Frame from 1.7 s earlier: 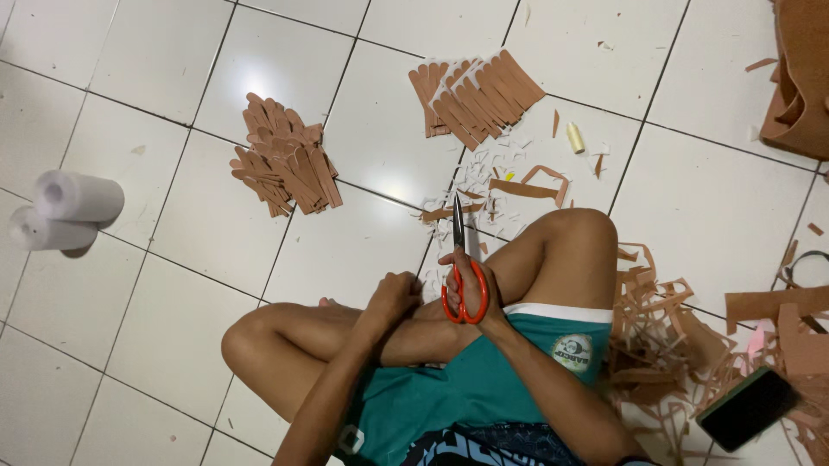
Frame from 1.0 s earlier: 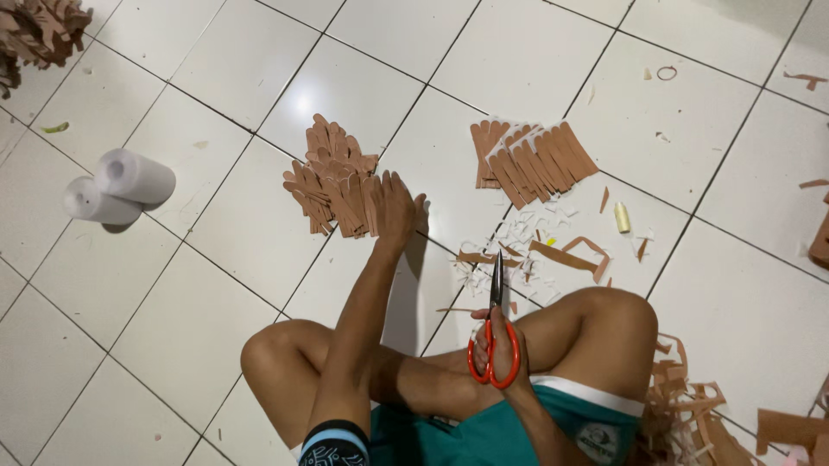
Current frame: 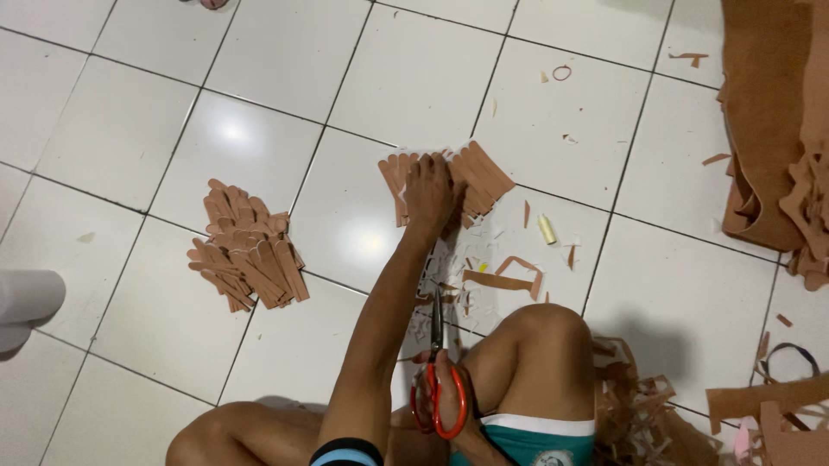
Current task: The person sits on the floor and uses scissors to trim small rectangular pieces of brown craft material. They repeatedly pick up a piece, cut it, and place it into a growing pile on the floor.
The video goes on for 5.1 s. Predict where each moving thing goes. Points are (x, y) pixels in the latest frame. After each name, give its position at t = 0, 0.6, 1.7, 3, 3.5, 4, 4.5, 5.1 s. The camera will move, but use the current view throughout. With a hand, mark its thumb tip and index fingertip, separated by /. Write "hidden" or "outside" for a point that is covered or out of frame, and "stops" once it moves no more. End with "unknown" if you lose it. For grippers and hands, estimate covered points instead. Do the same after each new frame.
red-handled scissors: (438, 362) (434, 361) (441, 371) (433, 387) (433, 394) (435, 402) (439, 395) (455, 380)
sheet of joined brown strips: (447, 197) (412, 268) (425, 360) (408, 328) stops
brown slit strip with rounded tip: hidden hidden hidden (375, 385) (351, 375) (345, 331) (358, 320) (370, 313)
left hand: (468, 177)/(442, 151) (376, 247)/(373, 235) (383, 346)/(381, 327) (400, 363)/(379, 334) (390, 365)/(364, 336) (374, 359)/(366, 342) (375, 354)/(369, 333) (372, 364)/(360, 333)
right hand: (440, 352)/(415, 364) (417, 359)/(417, 348) (425, 367)/(436, 378) (410, 385)/(414, 373) (406, 392)/(411, 384) (407, 403)/(420, 396) (416, 400)/(422, 400) (427, 398)/(451, 375)

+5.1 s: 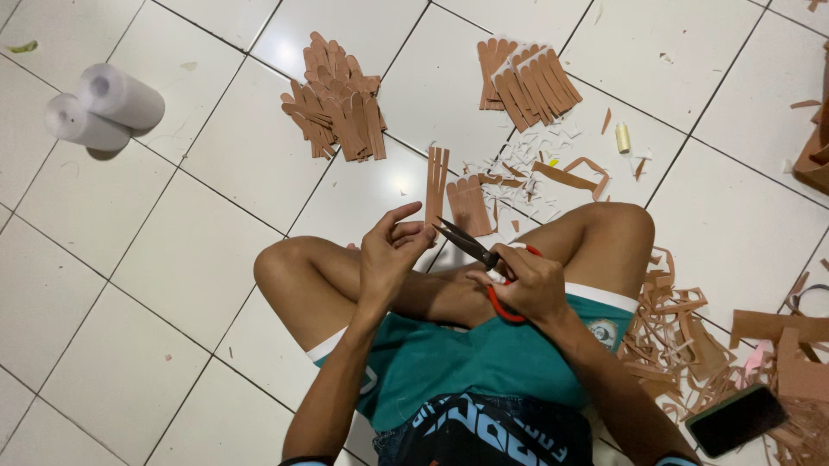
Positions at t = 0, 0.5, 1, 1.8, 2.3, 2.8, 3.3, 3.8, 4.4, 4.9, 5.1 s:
red-handled scissors: (499, 265) (525, 245) (506, 265) (506, 261) (505, 263) (503, 281) (500, 288) (491, 267) (497, 271) (501, 283) (502, 284)
brown slit strip with rounded tip: (437, 186) (443, 283) (451, 257) (450, 268) (434, 253) (422, 253) (424, 256) (453, 264) (453, 278) stops
left hand: (431, 230)/(420, 206) (448, 256)/(451, 246) (454, 260)/(458, 247) (463, 265)/(464, 258) (446, 251)/(435, 231) (437, 252)/(435, 233) (441, 257)/(436, 229) (450, 278)/(447, 239) (447, 262)/(443, 251) (438, 257)/(439, 248) (436, 256)/(436, 246)
right hand: (468, 277)/(496, 260) (500, 244)/(497, 250) (474, 254)/(487, 237) (479, 261)/(485, 242) (482, 266)/(503, 237) (476, 299)/(498, 267) (475, 296)/(490, 273) (463, 275)/(474, 252) (471, 275)/(481, 254) (476, 299)/(501, 270) (480, 299)/(503, 276)

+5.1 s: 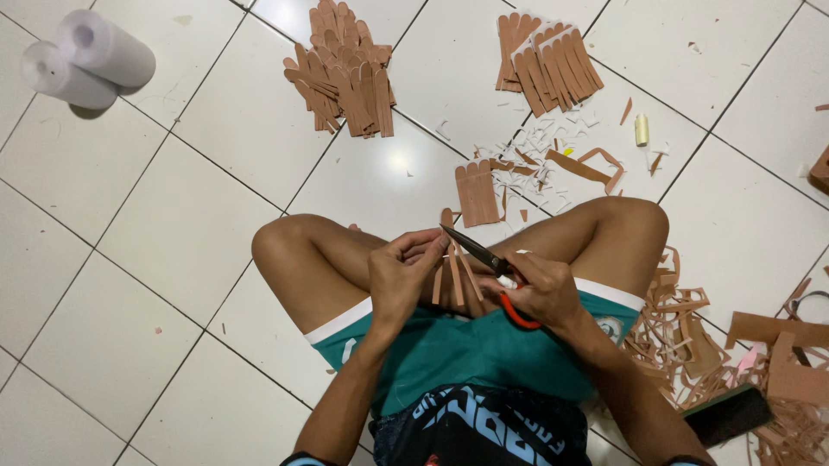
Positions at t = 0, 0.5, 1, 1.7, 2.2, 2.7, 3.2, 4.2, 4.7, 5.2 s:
red-handled scissors: (504, 273) (525, 240) (511, 241) (483, 262) (491, 256) (495, 254) (490, 255) (485, 251) (483, 262) (486, 264)
sheet of joined brown strips: (477, 193) (477, 193) (477, 193) (464, 194) (496, 210) (482, 195) stops
brown slit strip with rounded tip: (452, 263) (366, 112) (326, 126) stops
brown slit strip with rounded tip: hidden hidden hidden hidden hidden (460, 239) (463, 251) (430, 235) (419, 195) (427, 181)
left hand: (441, 241)/(441, 231) (355, 108)/(343, 96) (448, 182)/(437, 158) (437, 179)/(435, 167) (461, 200)/(458, 182) (454, 203)/(455, 184) (464, 217)/(461, 202) (463, 218)/(461, 207) (451, 215)/(435, 196) (443, 211)/(437, 197)
right hand: (481, 287)/(506, 265) (521, 234)/(510, 245) (505, 231)/(497, 246) (469, 263)/(470, 262) (471, 252)/(472, 235) (475, 252)/(482, 248) (468, 256)/(479, 242) (468, 244)/(466, 238) (465, 256)/(468, 256) (466, 263)/(472, 274)

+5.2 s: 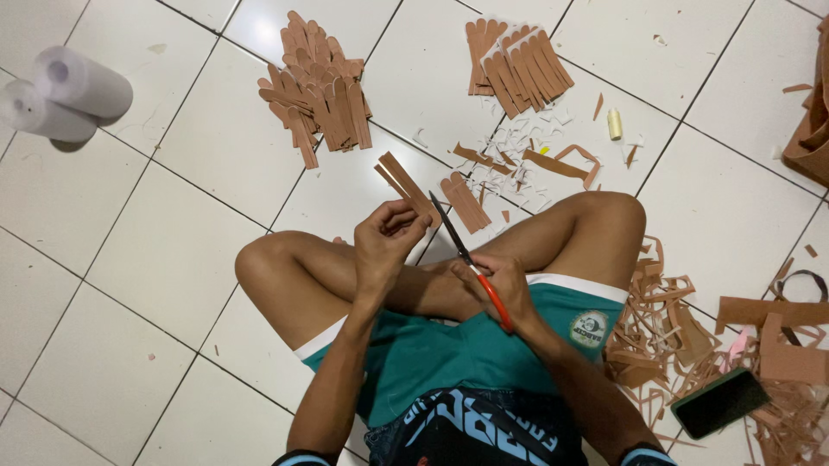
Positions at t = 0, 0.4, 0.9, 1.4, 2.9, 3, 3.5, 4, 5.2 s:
red-handled scissors: (474, 267) (498, 244) (484, 238) (467, 226) (477, 229) (473, 231) (481, 245) (486, 266) (480, 250)
brown slit strip with rounded tip: (408, 189) (431, 273) (442, 263) (434, 233) (441, 234) (440, 236) (412, 228) (405, 239) (456, 289)
left hand: (426, 218)/(419, 204) (426, 249)/(434, 238) (440, 242)/(434, 224) (444, 226)/(446, 221) (448, 230)/(446, 228) (450, 233)/(448, 232) (427, 223)/(426, 213) (419, 236)/(422, 222) (447, 251)/(444, 240)
right hand: (454, 267)/(461, 278) (474, 249)/(475, 244) (458, 243)/(466, 233) (450, 226)/(460, 207) (455, 226)/(462, 213) (454, 227)/(460, 213) (459, 254)/(479, 228) (463, 282)/(482, 252) (452, 254)/(461, 243)

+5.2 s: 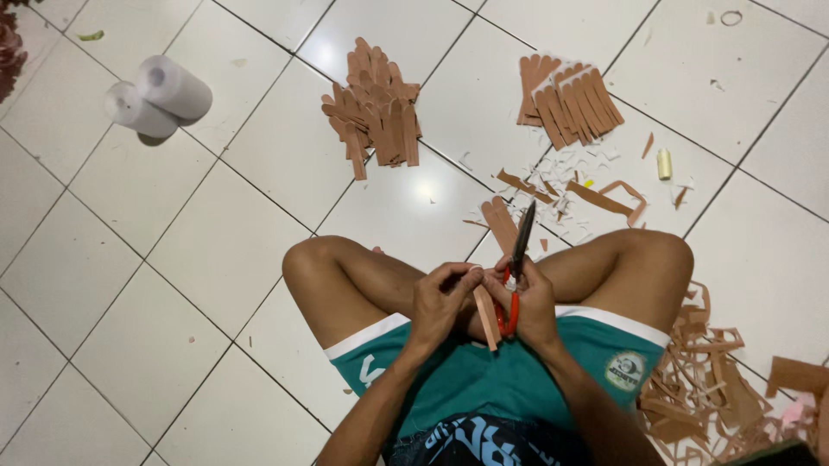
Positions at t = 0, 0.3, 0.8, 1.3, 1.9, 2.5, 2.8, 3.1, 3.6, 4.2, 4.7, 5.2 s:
red-handled scissors: (513, 276) (522, 262) (522, 255) (522, 254) (517, 246) (512, 229) (518, 221) (524, 227) (496, 278) (509, 279) (512, 269) (520, 246)
sheet of joined brown strips: (500, 224) (500, 224) (500, 224) (500, 224) (469, 258) (482, 258) (488, 246) (471, 228) (464, 211) (503, 237) (514, 228) (514, 228)
brown slit strip with rounded tip: (486, 312) (418, 184) (387, 146) stops
brown slit strip with rounded tip: hidden hidden hidden hidden hidden hidden hidden hidden hidden (495, 264) (474, 265) (482, 270)
left hand: (481, 273)/(478, 262) (405, 147)/(399, 137) (408, 174)/(387, 147) (500, 219)/(488, 195) (452, 232)/(454, 216) (487, 216)/(487, 207) (489, 215)/(487, 207) (461, 197)/(459, 191) (441, 181)/(438, 166) (481, 225)/(476, 208) (474, 229)/(469, 209) (492, 244)/(493, 238)
right hand: (484, 277)/(495, 267) (505, 260)/(504, 262) (505, 252)/(503, 259) (506, 248)/(502, 259) (499, 241)/(496, 245) (484, 219)/(494, 211) (481, 209)/(496, 203) (493, 219)/(499, 221) (484, 280)/(480, 268) (500, 285)/(491, 262) (498, 270)/(497, 274) (495, 227)/(494, 230)

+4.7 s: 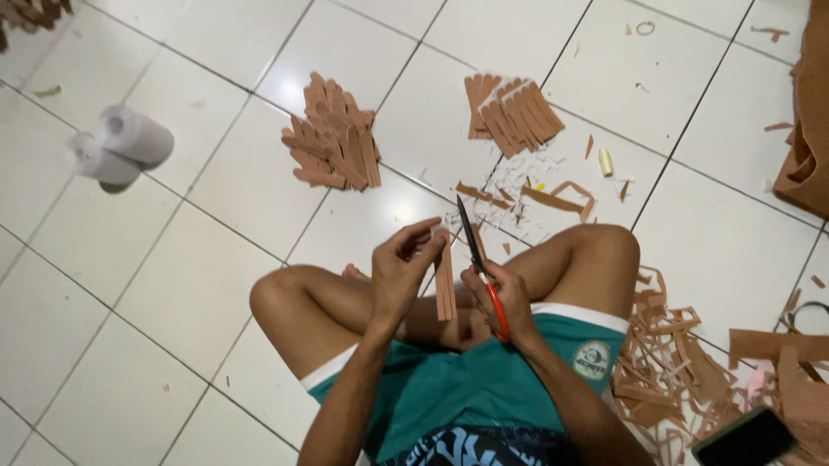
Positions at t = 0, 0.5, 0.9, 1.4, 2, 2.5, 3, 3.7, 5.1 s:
red-handled scissors: (483, 276) (488, 253) (495, 253) (499, 245) (499, 244) (492, 247) (481, 242) (474, 245) (474, 293)
brown slit strip with rounded tip: (444, 276) (457, 281) (465, 280) (471, 271) (467, 274) (463, 282) (457, 278) (459, 247) (442, 292)
left hand: (440, 241)/(434, 223) (464, 255)/(465, 249) (467, 249)/(468, 242) (474, 242)/(471, 237) (471, 244)/(468, 237) (466, 244)/(463, 239) (454, 243)/(451, 237) (455, 241)/(461, 241) (439, 254)/(438, 242)
right hand: (469, 278)/(470, 282) (462, 238)/(463, 240) (468, 233)/(468, 238) (466, 222)/(464, 229) (467, 221)/(465, 231) (468, 233)/(464, 243) (459, 235)/(456, 240) (453, 242)/(460, 228) (455, 296)/(455, 274)

